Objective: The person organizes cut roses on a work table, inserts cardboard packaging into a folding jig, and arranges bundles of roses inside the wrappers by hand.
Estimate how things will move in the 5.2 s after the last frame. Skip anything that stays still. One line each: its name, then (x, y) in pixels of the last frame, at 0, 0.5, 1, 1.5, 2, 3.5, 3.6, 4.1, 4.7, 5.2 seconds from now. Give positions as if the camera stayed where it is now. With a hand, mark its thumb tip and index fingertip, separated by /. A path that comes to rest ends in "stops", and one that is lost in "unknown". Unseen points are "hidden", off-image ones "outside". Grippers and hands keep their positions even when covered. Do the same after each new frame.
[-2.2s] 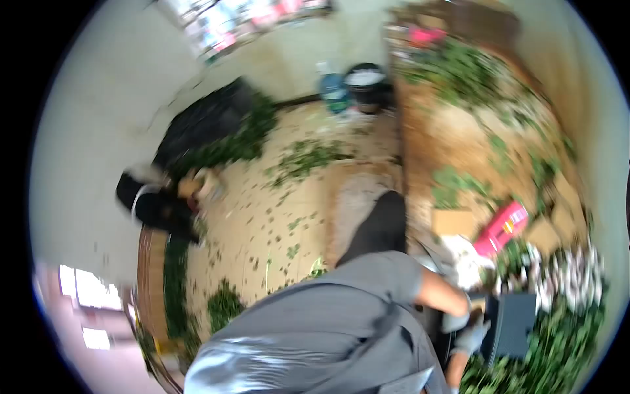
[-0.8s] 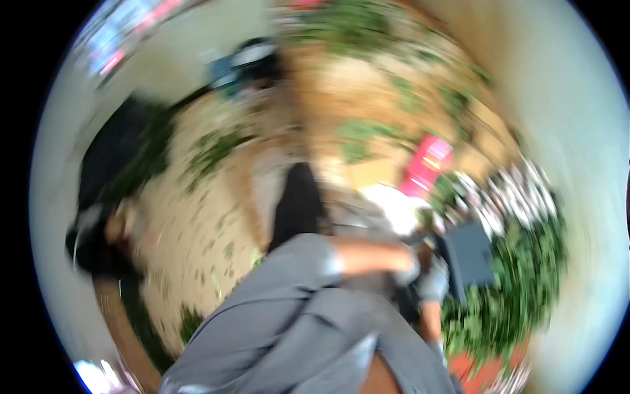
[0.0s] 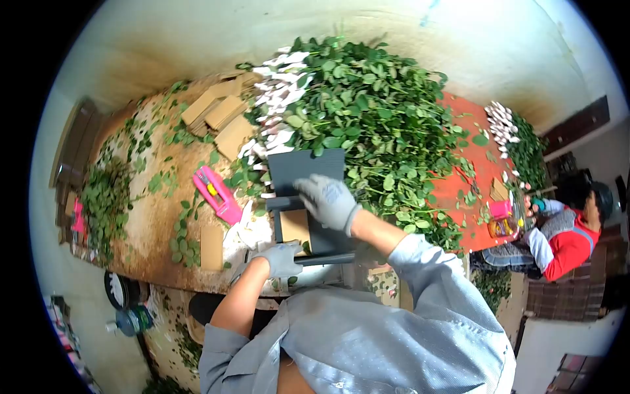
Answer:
leafy pink rose stem: hidden hidden (326, 110) (369, 69) (355, 127) (358, 140) stops
right hand: (304, 197)/(300, 185) (331, 118)/(328, 108) (340, 112)/(339, 108) (385, 88)/(386, 73) (368, 141)/(370, 124) (365, 143)/(369, 134) stops

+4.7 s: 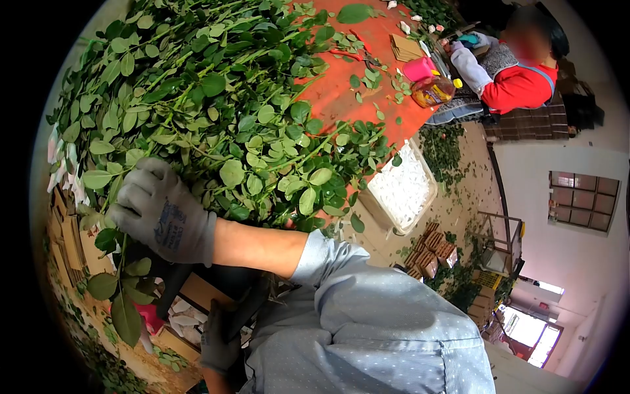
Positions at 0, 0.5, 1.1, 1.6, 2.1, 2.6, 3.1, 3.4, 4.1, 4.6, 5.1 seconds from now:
leafy pink rose stem: (122, 246) (122, 250) (97, 240) (97, 302) hidden (88, 132) (132, 31) (61, 210) (221, 281) hidden hidden
left hand: (232, 334)/(222, 309) (232, 334)/(220, 309) (235, 334)/(232, 312) (238, 334)/(222, 309) (237, 326)/(219, 303) (238, 330)/(223, 308) (236, 335)/(224, 311) (238, 334)/(225, 309) (237, 332)/(221, 311) (243, 325)/(241, 317) (217, 309)/(212, 303)
right hand: (134, 230)/(119, 218) (137, 232)/(121, 220) (128, 210)/(106, 182) (103, 261)/(65, 265) unknown

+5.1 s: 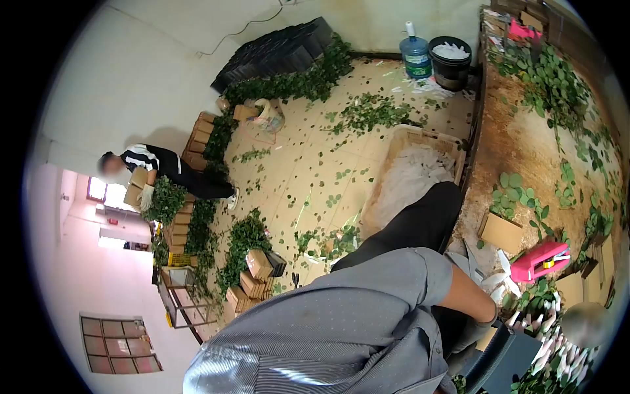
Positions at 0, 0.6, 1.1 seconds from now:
left hand: (465, 330)/(469, 323) (459, 333)/(468, 321) (490, 286)/(492, 280)
right hand: (467, 335)/(478, 327) (460, 337)/(469, 333) (457, 340)/(465, 335)

